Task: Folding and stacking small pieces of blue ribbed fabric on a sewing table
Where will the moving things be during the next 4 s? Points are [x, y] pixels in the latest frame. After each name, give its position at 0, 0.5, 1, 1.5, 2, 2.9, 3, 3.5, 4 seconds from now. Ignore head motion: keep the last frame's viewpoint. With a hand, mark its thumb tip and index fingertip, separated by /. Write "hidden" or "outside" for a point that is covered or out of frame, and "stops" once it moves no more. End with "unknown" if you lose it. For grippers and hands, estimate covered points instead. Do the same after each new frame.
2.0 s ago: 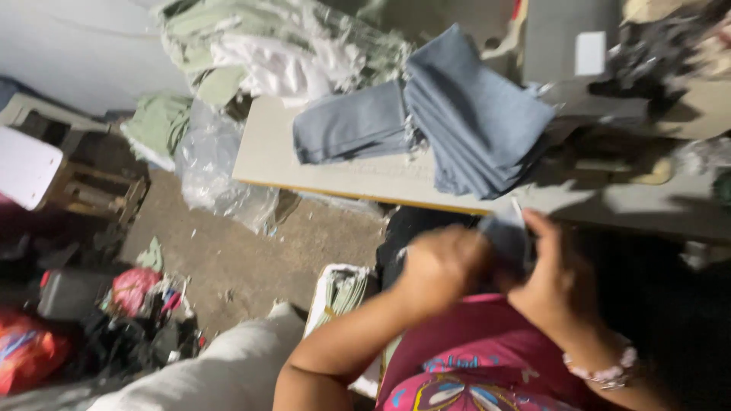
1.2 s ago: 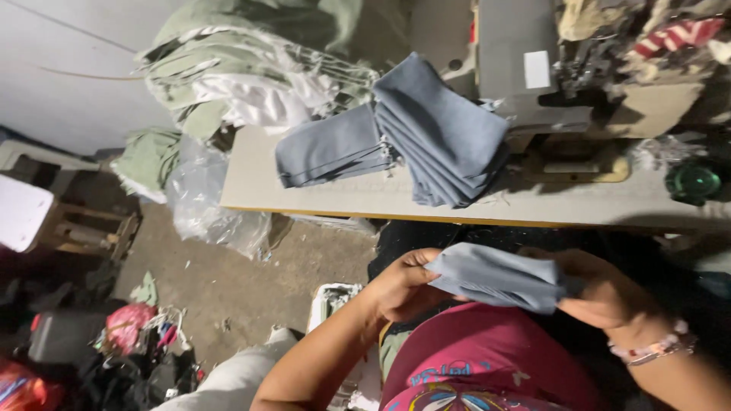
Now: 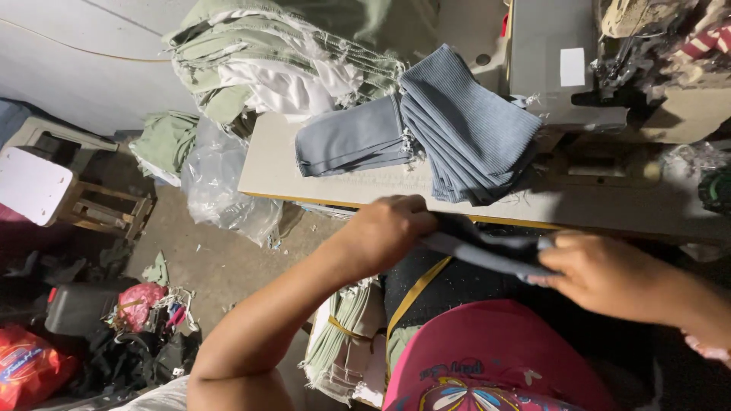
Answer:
blue ribbed fabric cuff: [485, 251] [499, 285] [505, 258] [510, 252] [544, 205] [466, 101] stops
blue ribbed fabric cuff: [349, 134] [349, 134] [349, 134] [349, 134] [349, 134] [349, 134] [349, 134] [355, 109] [437, 241]
left hand: [425, 235]/[423, 234] [441, 293]/[431, 291] [458, 237]/[450, 236] [439, 233]/[428, 242] [445, 203]/[461, 200] [392, 120]/[381, 110] [385, 154]/[377, 135] [335, 125]/[335, 123] [405, 211]/[406, 219]
right hand: [541, 282]/[567, 285] [547, 317]/[574, 318] [573, 296]/[574, 304] [552, 292]/[573, 285] [627, 216]/[624, 215] [543, 208]/[582, 153] [554, 216]/[570, 177] [508, 245]/[501, 233] [473, 250]/[481, 249]

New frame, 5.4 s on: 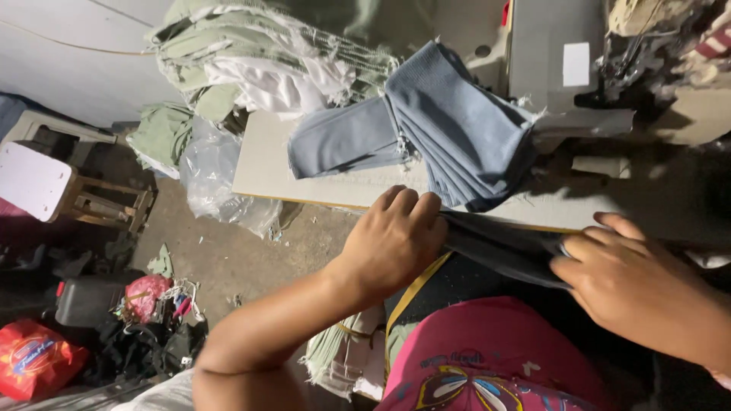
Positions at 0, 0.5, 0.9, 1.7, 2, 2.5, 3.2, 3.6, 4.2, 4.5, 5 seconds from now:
blue ribbed fabric cuff: [503, 248] [535, 188] [561, 172] [599, 137] [572, 119] [499, 62] stops
blue ribbed fabric cuff: [343, 135] [343, 135] [343, 135] [343, 135] [343, 135] [343, 135] [415, 152] [543, 233] [581, 216] [606, 234] [604, 206]
left hand: [439, 223]/[427, 234] [450, 171]/[437, 177] [481, 162]/[468, 166] [473, 151]/[498, 119] [450, 136]/[442, 48] [372, 168]/[370, 139] [418, 197]/[388, 155] [515, 214]/[507, 210] [523, 200]/[530, 199] [523, 183]/[538, 223] [519, 163]/[500, 159]
right hand: [571, 286]/[575, 292] [581, 257]/[635, 250] [612, 233]/[645, 238] [684, 178]/[684, 157] [628, 189]/[659, 134] [591, 213]/[599, 175] [546, 266]/[552, 246] [590, 261]/[605, 256] [641, 247]/[636, 221] [713, 228]/[684, 190] [668, 255]/[704, 249]

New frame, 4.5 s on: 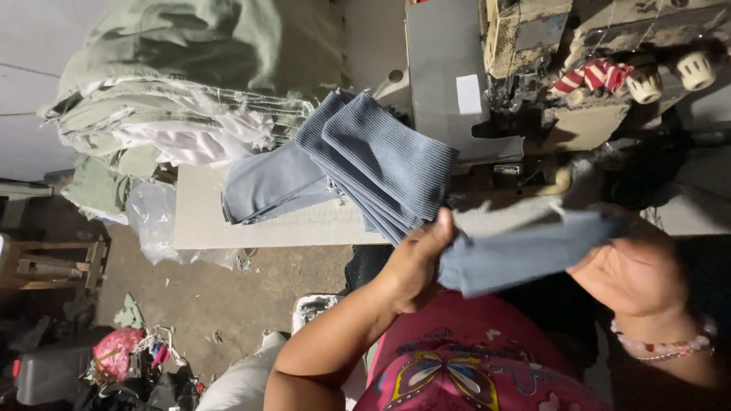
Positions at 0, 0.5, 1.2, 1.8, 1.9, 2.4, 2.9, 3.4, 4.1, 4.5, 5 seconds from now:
blue ribbed fabric cuff: [525, 253] [513, 236] [521, 212] [544, 238] [554, 244] [534, 270] [509, 196] [492, 183] [370, 148] stops
left hand: [446, 214]/[467, 249] [428, 212]/[411, 210] [427, 197]/[409, 206] [438, 264]/[400, 217] [431, 271]/[439, 247] [429, 315]/[401, 299] [407, 173]/[391, 179] [404, 175]/[414, 148] [301, 169]/[301, 157] [285, 162]/[286, 157] [312, 170]/[298, 159]
right hand: [612, 235]/[584, 202] [577, 269]/[607, 256] [589, 225]/[619, 229] [662, 295]/[634, 222] [680, 287]/[685, 251] [648, 266]/[649, 256] [616, 188]/[637, 174] [582, 192]/[574, 185] [506, 233]/[512, 191] [497, 236]/[492, 215] [494, 242]/[487, 231]

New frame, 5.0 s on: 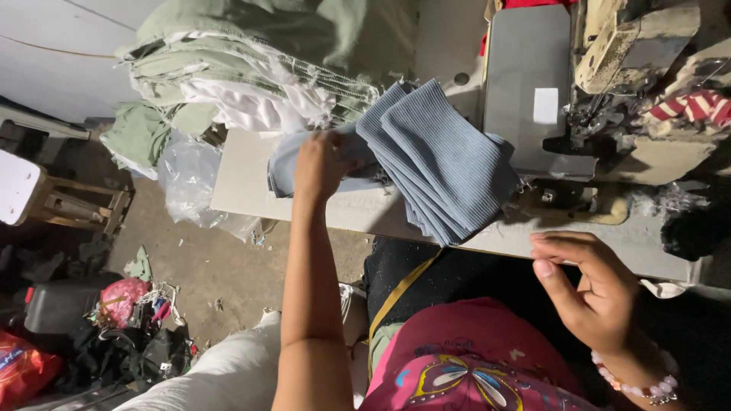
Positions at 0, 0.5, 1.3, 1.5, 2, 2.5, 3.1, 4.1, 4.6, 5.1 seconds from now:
blue ribbed fabric cuff: [337, 155] [417, 189] [548, 283] [487, 295] [536, 270] [555, 240] [574, 188] [610, 222] [566, 236] [570, 221]
left hand: [361, 157]/[349, 143] [351, 183]/[353, 177] [460, 268]/[461, 251] [452, 289]/[444, 269] [440, 266]/[430, 255] [476, 226]/[456, 214] [457, 168]/[468, 164] [488, 217]/[486, 207] [546, 243]/[553, 182] [529, 228]/[507, 224]
right hand: [545, 259]/[540, 247] [525, 282]/[527, 264] [592, 308]/[602, 286] [528, 304]/[530, 285] [585, 331]/[603, 321] [584, 275]/[633, 270] [666, 226]/[657, 216] [717, 251]/[685, 230] [563, 249]/[568, 220] [661, 230]/[676, 220]

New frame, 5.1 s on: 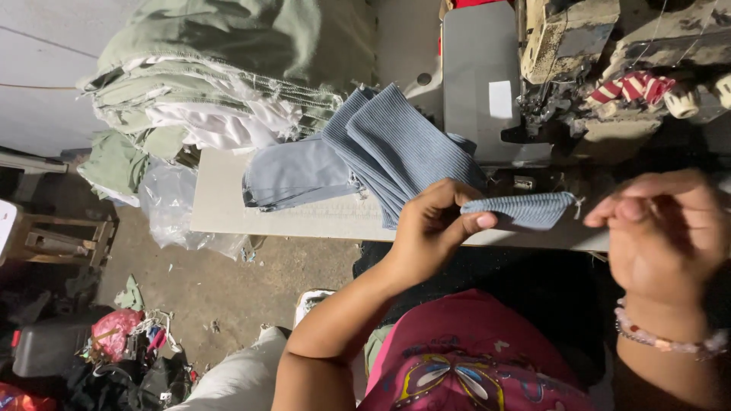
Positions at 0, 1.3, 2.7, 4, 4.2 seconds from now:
blue ribbed fabric cuff: [520, 210] [527, 247] [514, 177] [410, 143] [410, 143]
blue ribbed fabric cuff: [295, 172] [295, 172] [295, 172] [318, 186] [442, 252]
left hand: [493, 220]/[472, 218] [525, 194]/[517, 198] [513, 80]/[496, 75] [299, 184]/[301, 163] [401, 235]/[406, 250]
right hand: [615, 209]/[628, 198] [534, 267]/[511, 232] [508, 283]/[502, 266] [488, 238]/[486, 233] [428, 268]/[444, 262]

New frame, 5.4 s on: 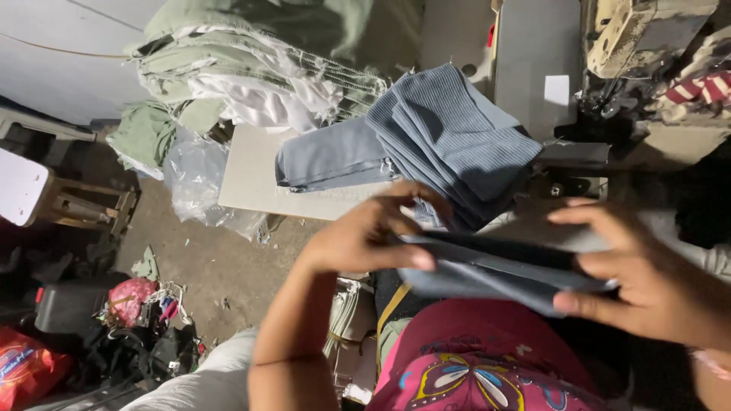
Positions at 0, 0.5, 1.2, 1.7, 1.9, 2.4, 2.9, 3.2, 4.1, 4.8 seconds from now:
blue ribbed fabric cuff: [503, 272] [518, 234] [555, 236] [612, 217] [608, 234] [566, 171] [523, 152] [472, 125] stops
blue ribbed fabric cuff: [331, 154] [331, 154] [331, 154] [331, 154] [331, 154] [331, 154] [331, 154] [331, 154] [476, 244] [545, 242]
left hand: [424, 258]/[408, 257] [440, 225]/[420, 220] [457, 283]/[443, 260] [508, 281]/[505, 258] [511, 291]/[481, 280] [464, 168]/[440, 124] [422, 119]/[438, 85] [381, 91]/[366, 62] [451, 225]/[443, 234] [452, 248]/[453, 223]
right hand: [566, 303]/[567, 289] [566, 291]/[609, 276] [623, 250]/[635, 243] [681, 224]/[699, 217] [697, 238]/[702, 236] [660, 220]/[686, 146] [572, 219]/[611, 160] [522, 241]/[586, 163] [470, 281]/[498, 257] [608, 246]/[603, 225]

